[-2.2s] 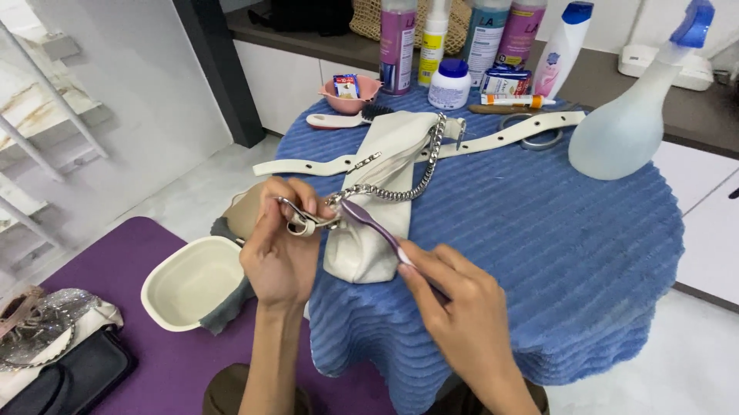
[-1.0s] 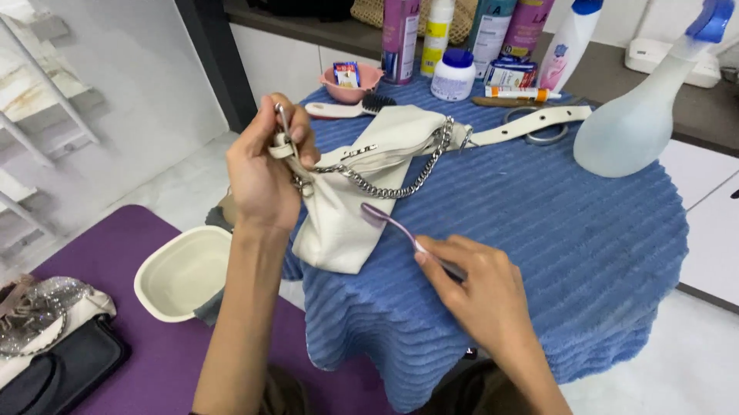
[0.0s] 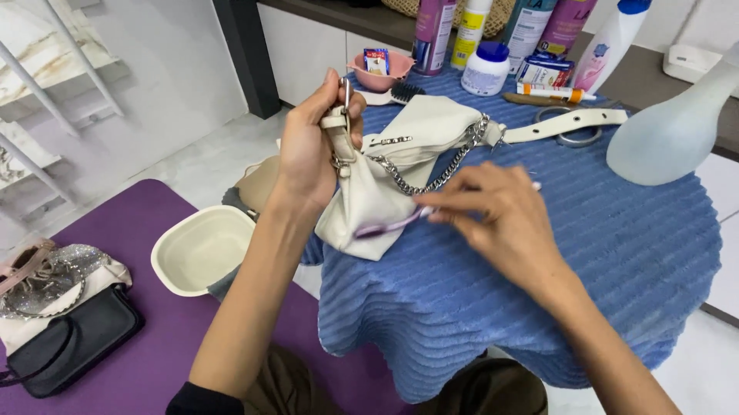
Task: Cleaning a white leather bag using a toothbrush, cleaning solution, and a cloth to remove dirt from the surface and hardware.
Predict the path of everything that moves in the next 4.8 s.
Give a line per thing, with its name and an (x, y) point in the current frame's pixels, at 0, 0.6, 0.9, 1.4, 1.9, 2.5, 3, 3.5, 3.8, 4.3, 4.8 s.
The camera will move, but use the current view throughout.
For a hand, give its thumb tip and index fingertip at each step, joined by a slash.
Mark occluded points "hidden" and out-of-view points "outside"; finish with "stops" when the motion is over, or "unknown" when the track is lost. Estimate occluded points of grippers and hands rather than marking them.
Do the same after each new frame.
white leather bag with silver chain: (395, 171) (392, 171) (432, 175) (466, 210) (461, 206) (461, 186) (466, 188) (465, 190) (463, 189) (467, 188) (464, 194)
purple and white toothbrush: (427, 211) (450, 208) (483, 225) (585, 253) (586, 249) (501, 315) (487, 327) (491, 303) (491, 283) (495, 354) (552, 375)
left hand: (333, 71)/(342, 99) (342, 72)/(351, 94) (445, 66)/(459, 50) (571, 100)/(547, 95) (524, 99)/(494, 115) (469, 251)/(445, 268) (467, 246)/(443, 270) (463, 253)/(448, 276) (461, 252)/(447, 274) (467, 248)/(450, 275) (485, 325)/(459, 301)
right hand: (432, 218)/(415, 200) (456, 214)/(438, 196) (486, 231)/(472, 209) (587, 259)/(576, 237) (588, 263)/(574, 232) (491, 330)/(500, 319) (476, 336)/(487, 328) (482, 316)/(485, 315) (483, 290)/(485, 292) (489, 365)/(489, 372) (536, 382)/(530, 363)

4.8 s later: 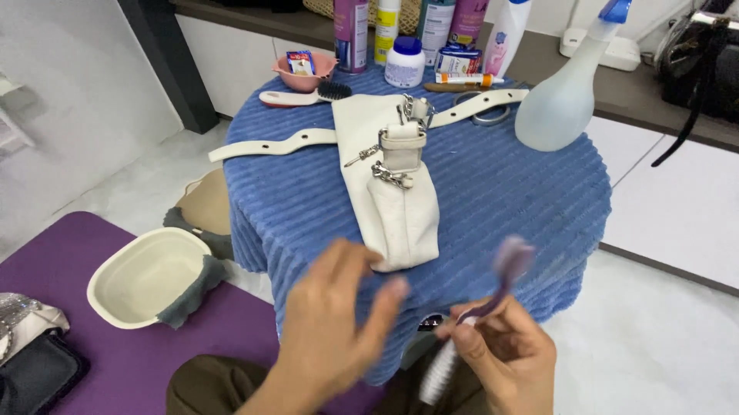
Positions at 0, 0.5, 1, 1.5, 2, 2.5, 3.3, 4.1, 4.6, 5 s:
white leather bag with silver chain: (387, 179) (387, 179) (387, 179) (387, 179) (387, 179) (387, 179) (404, 200) (389, 180) (388, 172) (392, 173)
purple and white toothbrush: (471, 319) (249, 91) (284, 106) stops
gray-green cleaning cloth: (192, 292) (192, 292) (192, 292) (192, 292) (192, 292) (153, 258) (373, 130) (314, 187) (370, 181) (378, 182)
left hand: (398, 281)/(381, 268) (205, 139)/(235, 147) (262, 106)/(274, 103) (245, 96)/(244, 98) (163, 290)/(148, 301) (139, 244)/(134, 250) (386, 161)/(413, 115) (274, 172)/(292, 154) (394, 208)/(407, 176) (395, 222)/(414, 193)
right hand: (456, 327)/(454, 313) (473, 217)/(460, 210) (529, 207)/(505, 213) (539, 212)/(521, 215) unknown

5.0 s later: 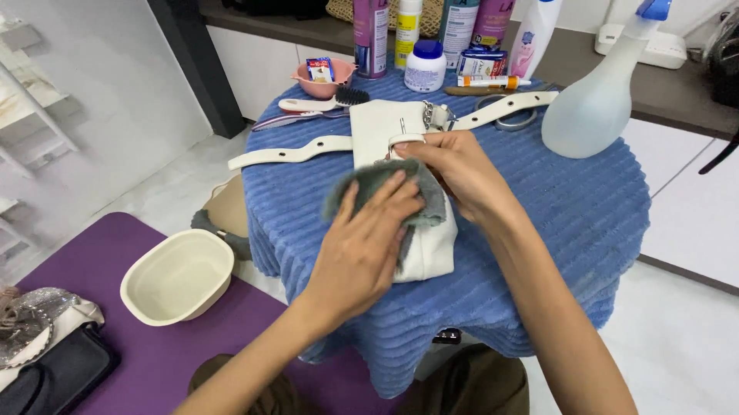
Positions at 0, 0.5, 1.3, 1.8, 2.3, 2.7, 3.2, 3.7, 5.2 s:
white leather bag with silver chain: (404, 184) (397, 183) (388, 162) (383, 168) (379, 179) (380, 171) (387, 174) (387, 163) (347, 187)
gray-green cleaning cloth: (387, 196) (387, 189) (388, 199) (373, 223) (330, 235) (372, 180) (349, 233) (369, 215) (255, 184)
left hand: (401, 239)/(422, 210) (435, 225)/(431, 189) (390, 253)/(401, 218) (363, 231)/(376, 202) (307, 250)/(329, 221) (371, 193)/(342, 140) (347, 254)/(355, 234) (367, 251)/(392, 246) (231, 182)/(218, 170)
right hand: (396, 148)/(398, 161) (377, 150)/(385, 166) (403, 102)/(393, 112) (406, 96)/(390, 110) (385, 113)/(371, 130) (398, 108)/(383, 122) (393, 118)/(384, 132) (395, 126)/(387, 131) (315, 131)/(298, 130)

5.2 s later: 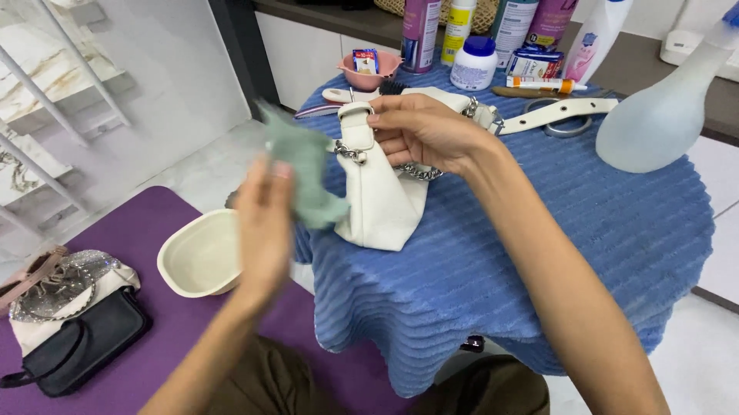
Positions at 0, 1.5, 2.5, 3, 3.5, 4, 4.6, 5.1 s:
white leather bag with silver chain: (387, 179) (436, 167) (425, 158) (426, 168) (415, 158) (426, 166) (454, 174) (454, 174)
gray-green cleaning cloth: (303, 167) (371, 222) (450, 193) (388, 250) (457, 232) (406, 275) (244, 276) (206, 291)
left hand: (282, 163)/(267, 150) (363, 244)/(381, 209) (458, 196)/(428, 200) (366, 258)/(375, 230) (443, 209)/(468, 206) (378, 279)/(421, 271) (221, 266)/(251, 236) (188, 246)/(180, 240)
right hand: (367, 119)/(348, 117) (497, 142)/(491, 131) (482, 127)/(478, 127) (458, 124)/(455, 123) (444, 140)/(423, 137) (449, 131)/(436, 125) (219, 271)/(255, 249) (189, 254)/(186, 248)

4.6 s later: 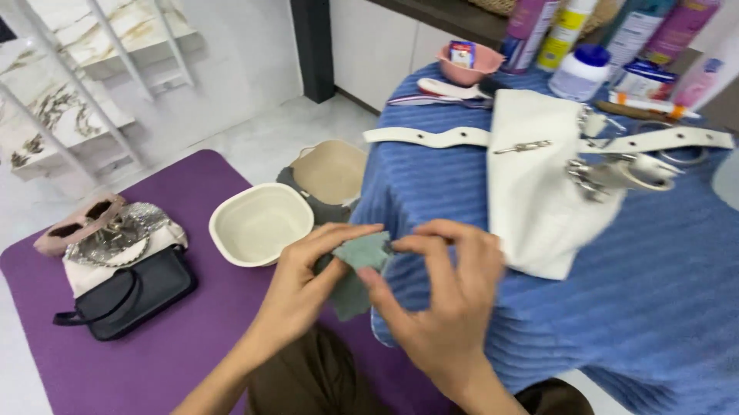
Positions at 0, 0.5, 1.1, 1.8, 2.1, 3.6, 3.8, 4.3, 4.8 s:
white leather bag with silver chain: (548, 184) (548, 184) (548, 184) (548, 184) (548, 184) (594, 242) (607, 248) (600, 253) (577, 241)
gray-green cleaning cloth: (359, 267) (280, 267) (291, 244) (297, 251) stops
left hand: (352, 255)/(379, 229) (278, 222)/(269, 215) (254, 254)/(254, 257) (267, 227)/(261, 251) (388, 177)/(401, 171) (638, 242)/(665, 202) (677, 221)/(674, 207) (667, 146)/(598, 163) (545, 155)/(542, 138)
right hand: (368, 264)/(403, 246) (275, 230)/(269, 223) (312, 228)/(312, 222) (328, 252)/(318, 281) outside outside/(721, 226) outside/(737, 234) outside outside

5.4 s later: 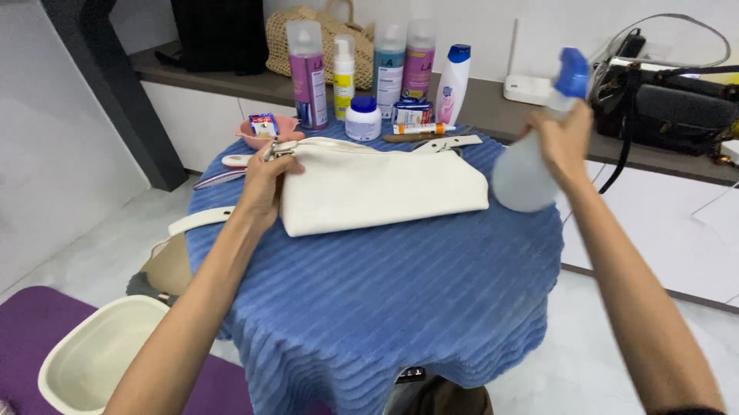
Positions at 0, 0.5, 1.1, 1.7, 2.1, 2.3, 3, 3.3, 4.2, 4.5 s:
white leather bag with silver chain: (379, 187) (377, 183) (363, 189) (374, 184) (377, 186) (377, 186) (377, 186) (370, 186) (375, 198) (375, 215)
translucent spray bottle with blue trigger: (533, 159) (531, 255) (466, 240) (532, 240) (568, 256) (598, 246) (591, 233) (495, 232) (535, 137) (506, 134)
left hand: (299, 165)/(297, 133) (293, 161)/(302, 140) (296, 160)/(301, 138) (296, 160)/(302, 138) (292, 164)/(302, 142) (292, 165)/(301, 142) (292, 164)/(302, 142) (295, 162)/(303, 143) (287, 178)/(303, 147) (273, 183)/(301, 153)
right hand: (527, 123)/(529, 110) (469, 241)/(443, 174) (402, 243)/(378, 218) (459, 235)/(430, 208) (501, 242)/(469, 213) (531, 227)/(500, 198) (526, 214)/(501, 189) (417, 231)/(412, 226) (520, 91)/(534, 61) (503, 92)/(516, 70)

